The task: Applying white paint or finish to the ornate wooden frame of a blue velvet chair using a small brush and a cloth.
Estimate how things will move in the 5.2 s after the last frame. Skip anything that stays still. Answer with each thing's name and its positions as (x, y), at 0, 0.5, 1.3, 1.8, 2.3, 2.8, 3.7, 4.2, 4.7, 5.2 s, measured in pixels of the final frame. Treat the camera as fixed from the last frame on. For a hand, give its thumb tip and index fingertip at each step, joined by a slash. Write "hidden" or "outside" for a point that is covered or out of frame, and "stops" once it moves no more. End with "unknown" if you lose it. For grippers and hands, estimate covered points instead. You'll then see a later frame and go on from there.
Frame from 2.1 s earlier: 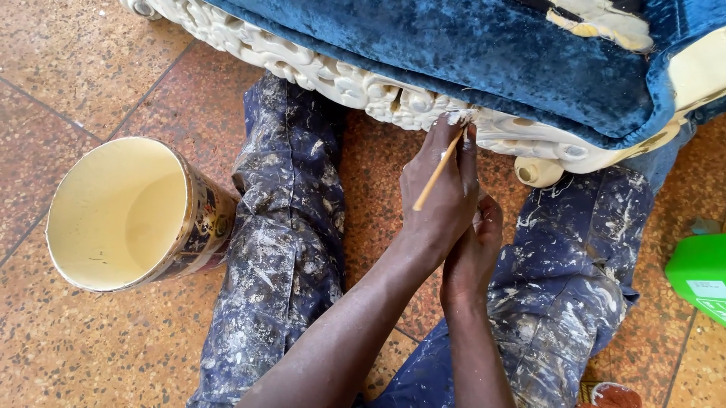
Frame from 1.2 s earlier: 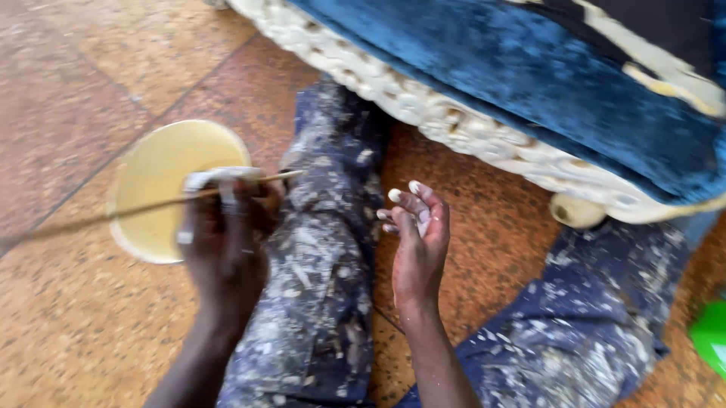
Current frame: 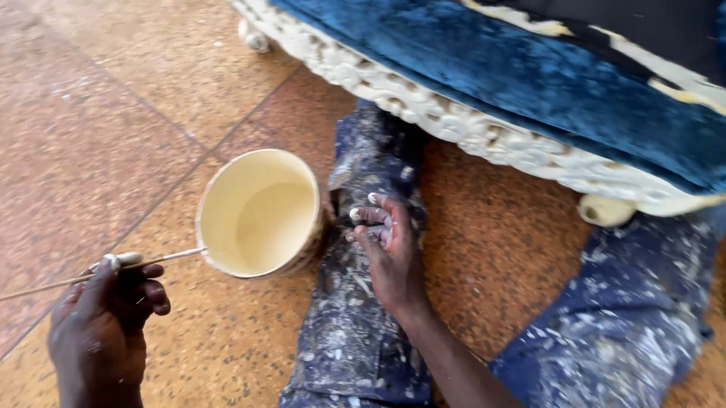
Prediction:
thin wooden paintbrush: (102, 273) (449, 187) (556, 210) (551, 192) (547, 188) (541, 185) (540, 201) (549, 199) (553, 191) (548, 194)
left hand: (106, 263)/(136, 261) (486, 185)/(489, 179) (552, 182)/(562, 164) (576, 171)/(576, 159) (582, 165)/(578, 155) (578, 161)/(577, 154) (572, 175)/(571, 165) (553, 178)/(557, 160) (578, 166)/(567, 154) (579, 168)/(571, 159)
right hand: (362, 235)/(375, 200) (535, 219)/(549, 198) (554, 216)/(565, 199) (554, 221)/(564, 204) (554, 220)/(563, 202) (552, 222)/(560, 204) (542, 222)/(549, 204) (543, 222)/(544, 207) (548, 224)/(550, 208) (545, 228)/(548, 211)

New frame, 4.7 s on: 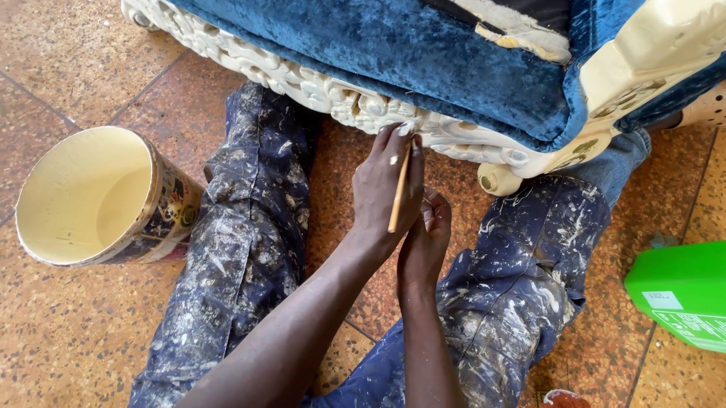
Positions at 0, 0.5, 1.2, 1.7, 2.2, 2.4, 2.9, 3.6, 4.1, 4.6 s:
thin wooden paintbrush: (404, 172) (393, 175) (425, 191) (382, 192) (39, 178) outside (7, 211) (146, 203) (339, 169) (373, 168)
left hand: (421, 144)/(418, 133) (417, 146)/(417, 137) (409, 170)/(414, 144) (403, 164)/(406, 151) (69, 161)/(108, 181) (60, 193)/(81, 205) (56, 207)/(84, 217) (154, 198)/(173, 196) (372, 152)/(376, 144) (401, 143)/(402, 135)
right hand: (415, 208)/(422, 192) (413, 212)/(420, 195) (418, 217)/(424, 201) (412, 213)/(423, 194) (353, 210)/(368, 184) (259, 207)/(274, 177) (165, 221)/(189, 184) (323, 204)/(344, 177) (414, 205)/(433, 186) (420, 198)/(431, 185)

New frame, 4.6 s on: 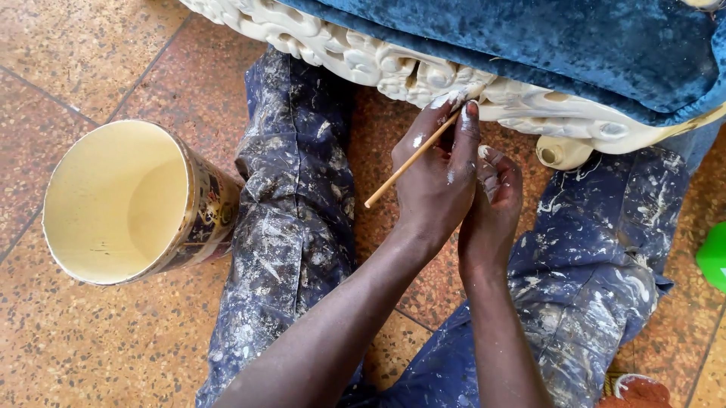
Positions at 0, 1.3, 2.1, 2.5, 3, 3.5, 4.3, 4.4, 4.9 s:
thin wooden paintbrush: (429, 144) (434, 159) (439, 149) (449, 168) (432, 167) (450, 175) (443, 177) (438, 185) (436, 181)
left hand: (468, 111)/(466, 99) (457, 119)/(455, 95) (461, 111)/(459, 85) (472, 128)/(471, 104) (452, 139)/(455, 109) (437, 152)/(453, 103) (441, 148)/(447, 119) (439, 152)/(444, 121) (448, 159)/(440, 119)
right hand: (474, 173)/(486, 157) (470, 177)/(482, 157) (468, 176)/(481, 153) (471, 172)/(481, 152) (465, 169)/(480, 147) (463, 170)/(477, 149) (460, 172)/(476, 147) (457, 170)/(474, 146) (456, 167)/(470, 143)

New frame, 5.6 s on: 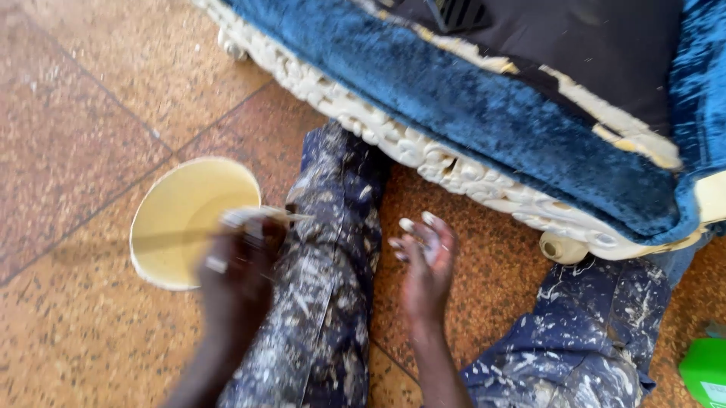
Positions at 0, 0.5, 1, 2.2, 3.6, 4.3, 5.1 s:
thin wooden paintbrush: (204, 232) (195, 214) (19, 312) (427, 207) (447, 229) (440, 244) (431, 244)
left hand: (269, 229)/(277, 233) (212, 224)/(214, 230) (36, 296)/(74, 288) (454, 186)/(452, 174) (455, 204)/(456, 193) (454, 221)/(447, 202) (444, 221)/(443, 203)
right hand: (409, 241)/(430, 221) (284, 257)/(310, 220) (293, 258)/(313, 219) (461, 236)/(475, 220) (455, 237)/(463, 218) (459, 237)/(470, 222) (451, 240)/(467, 224)

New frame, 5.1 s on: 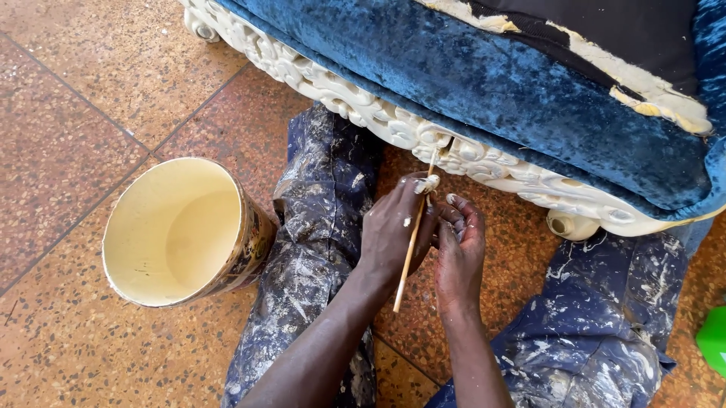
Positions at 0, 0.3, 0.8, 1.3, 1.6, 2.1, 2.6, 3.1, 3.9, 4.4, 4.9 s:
thin wooden paintbrush: (416, 227) (412, 225) (408, 227) (407, 228) (401, 234) (153, 212) (173, 191) outside (400, 210) (412, 207) (415, 191)
left hand: (429, 201)/(427, 181) (423, 201)/(421, 178) (421, 199)/(418, 176) (425, 212)/(422, 194) (417, 222)/(413, 193) (204, 205)/(209, 211) (191, 213)/(187, 216) (11, 273)/(37, 274) (425, 191)/(430, 182) (438, 185)/(438, 178) (441, 172)/(443, 169)
right hand: (438, 220)/(454, 201) (436, 220)/(450, 201) (434, 223)/(449, 202) (437, 226)/(451, 205) (433, 225)/(446, 203) (340, 218)/(360, 190) (242, 256)/(273, 215) (268, 263)/(288, 223) (450, 234)/(469, 216) (444, 223)/(456, 210) (442, 223)/(452, 210)

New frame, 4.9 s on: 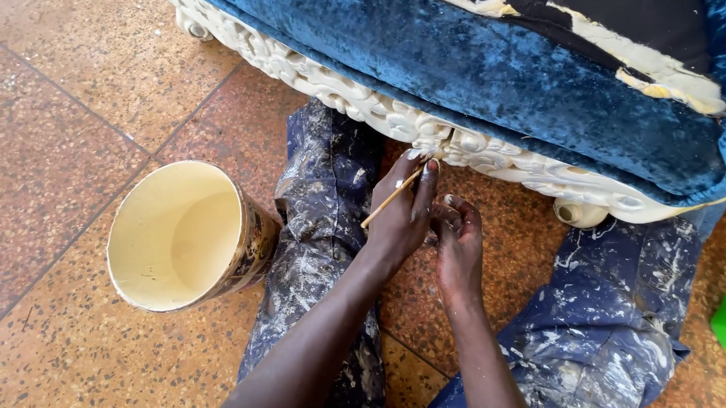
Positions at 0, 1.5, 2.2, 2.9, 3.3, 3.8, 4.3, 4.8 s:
thin wooden paintbrush: (404, 187) (433, 213) (446, 214) (435, 206) (441, 210) (434, 213) (431, 215) (416, 207)
left hand: (430, 167)/(433, 162) (436, 198)/(443, 173) (420, 206)/(444, 175) (431, 192)/(438, 173) (436, 198)/(443, 177) (445, 203)/(441, 184) (453, 193)/(456, 175) (449, 178)/(454, 167)
right hand: (436, 217)/(447, 202) (438, 218)/(442, 203) (444, 218)/(452, 205) (444, 223)/(454, 206) (447, 223)/(454, 206) (444, 223)/(452, 205) stops

